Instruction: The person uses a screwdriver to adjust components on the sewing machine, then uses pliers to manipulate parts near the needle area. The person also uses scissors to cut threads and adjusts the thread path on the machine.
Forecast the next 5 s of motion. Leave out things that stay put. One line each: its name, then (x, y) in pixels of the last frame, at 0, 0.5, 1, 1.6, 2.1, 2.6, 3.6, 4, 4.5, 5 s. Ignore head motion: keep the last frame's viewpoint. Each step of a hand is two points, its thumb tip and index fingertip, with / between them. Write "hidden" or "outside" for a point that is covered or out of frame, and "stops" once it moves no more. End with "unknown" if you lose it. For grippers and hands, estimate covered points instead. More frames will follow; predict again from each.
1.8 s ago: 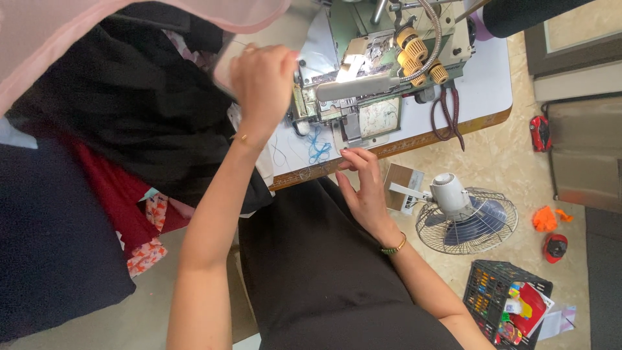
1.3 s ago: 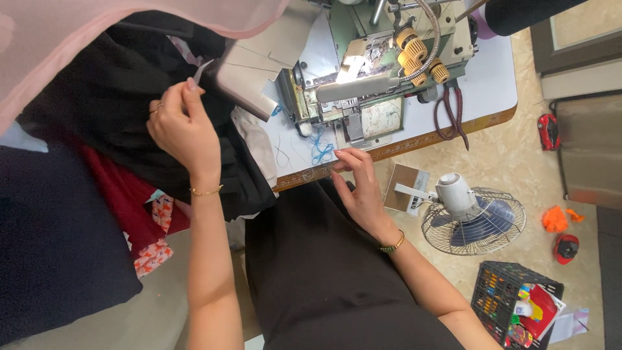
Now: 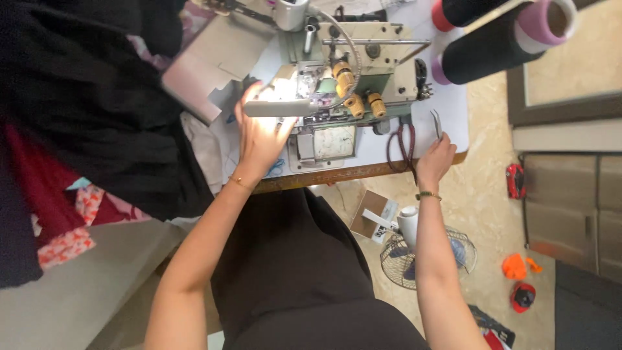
large scissors with dark red handles: (402, 142) (402, 142) (402, 142) (402, 142) (402, 142) (402, 142) (402, 142) (412, 132) (428, 143) (386, 189)
left hand: (297, 117)/(285, 95) (290, 109)/(288, 94) (295, 110)/(294, 97) (292, 107)/(289, 92) (289, 109)/(284, 89) (288, 101)/(284, 82) (301, 107)/(297, 89) (296, 103)/(292, 95) (279, 107)/(277, 102) (269, 114)/(264, 118)
right hand: (438, 140)/(444, 133) (438, 84)/(437, 75) (436, 61)/(429, 77) (435, 75)/(427, 85) (437, 63)/(423, 67) (437, 82)/(428, 86) (423, 128)/(436, 121) (409, 148)/(421, 128) (417, 171)/(435, 162) (379, 214)/(393, 197)

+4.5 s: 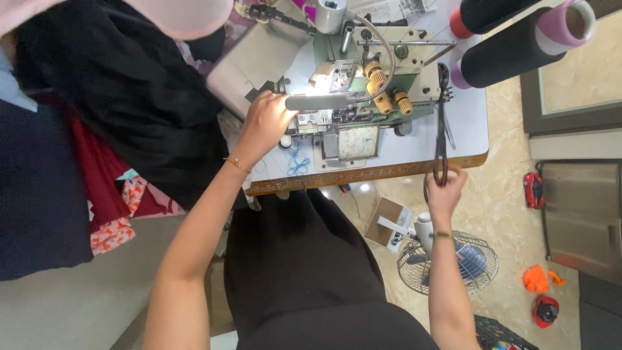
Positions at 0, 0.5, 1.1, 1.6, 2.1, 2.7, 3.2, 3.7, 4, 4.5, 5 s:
large scissors with dark red handles: (441, 151) (398, 195) (316, 173) (395, 198) (414, 176) (414, 174) (419, 170) (424, 152) (424, 141) (412, 142) (414, 146)
left hand: (297, 109)/(294, 105) (287, 115)/(282, 119) (272, 119)/(266, 124) (322, 123)/(311, 99) (325, 116)/(313, 91) (329, 114)/(316, 93) (320, 110)/(311, 92) (317, 108)/(312, 95) (317, 110)/(313, 94) (315, 110)/(313, 96) (323, 115)/(314, 99)
right hand: (430, 176)/(449, 168) (392, 218)/(406, 201) (330, 199)/(320, 175) (375, 225)/(393, 201) (399, 182)/(415, 169) (402, 177)/(416, 165) (406, 175)/(422, 163) (410, 153)/(431, 144) (412, 145)/(435, 133) (409, 140)/(431, 116) (414, 135)/(432, 114)

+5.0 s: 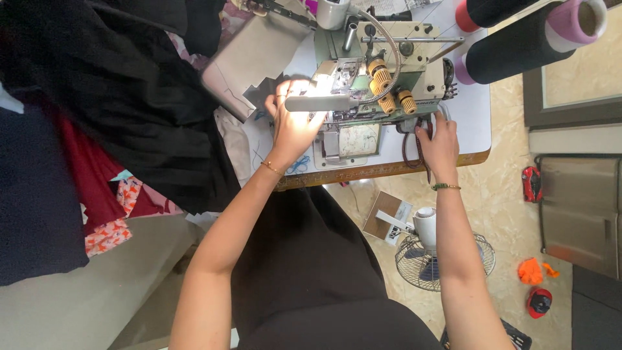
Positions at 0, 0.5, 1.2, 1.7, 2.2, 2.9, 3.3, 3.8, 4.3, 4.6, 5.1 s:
metal tweezers: (446, 114) (446, 114) (446, 114) (451, 123) (404, 158) (333, 127) stops
left hand: (327, 111)/(318, 94) (318, 102)/(317, 90) (324, 109)/(319, 90) (321, 105)/(315, 90) stops
right hand: (417, 132)/(437, 111) (447, 97)/(464, 81) (453, 118)/(460, 109) (449, 133)/(456, 133) (405, 166)/(407, 162) (340, 140)/(342, 139) (335, 136)/(336, 135) (336, 143)/(339, 141) (334, 139)/(337, 137) (336, 144)/(339, 143) (337, 141)/(339, 142)

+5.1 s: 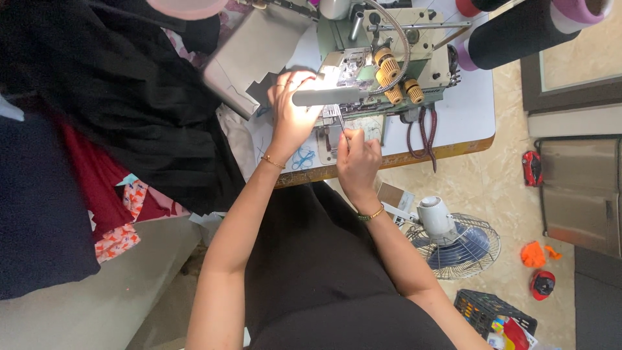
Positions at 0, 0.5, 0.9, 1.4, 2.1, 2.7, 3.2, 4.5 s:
left hand: (323, 99)/(318, 85) (323, 100)/(319, 86) (322, 101)/(318, 87) (323, 100)/(319, 86) (317, 93)/(313, 74) (327, 103)/(320, 86) (318, 101)/(314, 82) (325, 96)/(322, 80)

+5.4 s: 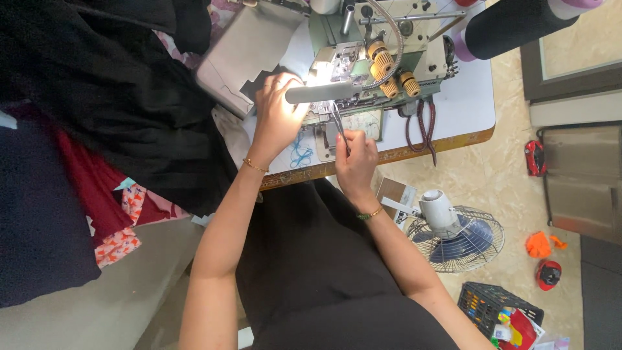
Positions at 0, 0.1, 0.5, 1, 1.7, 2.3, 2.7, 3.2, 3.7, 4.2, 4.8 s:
metal tweezers: (338, 122) (338, 125) (336, 121) (297, 153) (340, 122) (333, 118) (329, 125) (329, 142) (343, 132) (333, 124) (332, 117)
left hand: (310, 100)/(305, 91) (308, 101)/(301, 91) (304, 102)/(296, 85) (312, 103)/(308, 84) (322, 99)/(314, 91) (315, 98)/(310, 80) (331, 101)/(317, 81) (315, 86)/(310, 74) (311, 76)/(306, 70) (308, 94)/(305, 83) (301, 87)/(299, 79)
right hand: (338, 137)/(343, 138) (338, 139)/(343, 140) (335, 132)/(337, 123) (305, 155)/(305, 148) (339, 138)/(343, 132) (339, 130)/(337, 125) (333, 136)/(334, 126) (335, 153)/(337, 147) (345, 148)/(347, 140) (337, 137)/(340, 138) (332, 126)/(334, 128)

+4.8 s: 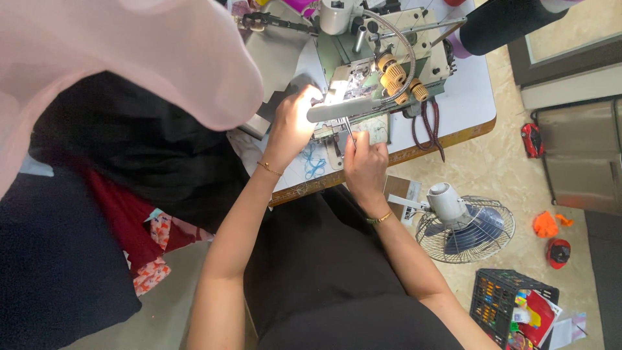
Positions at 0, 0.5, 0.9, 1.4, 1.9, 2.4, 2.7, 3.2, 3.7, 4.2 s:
metal tweezers: (349, 129) (345, 127) (344, 135) (347, 128) (344, 124) (346, 124) (346, 123) (344, 124) (329, 130) (328, 165)
left hand: (318, 104)/(316, 97) (316, 109)/(307, 93) (339, 114)/(326, 101) (326, 107)/(325, 99) (327, 95)/(322, 88) (329, 94)/(323, 86) (330, 93)/(323, 84) (324, 98)/(324, 90) (319, 96)/(316, 85) (340, 120)/(331, 94)
right hand: (349, 138)/(351, 140) (348, 140)/(349, 141) (347, 153)/(351, 152) (348, 143)/(350, 140) (344, 137)/(345, 138) (346, 137)/(347, 141) (347, 136)/(349, 139) (343, 134)/(346, 138) (331, 140)/(334, 141) (337, 172)/(340, 168)

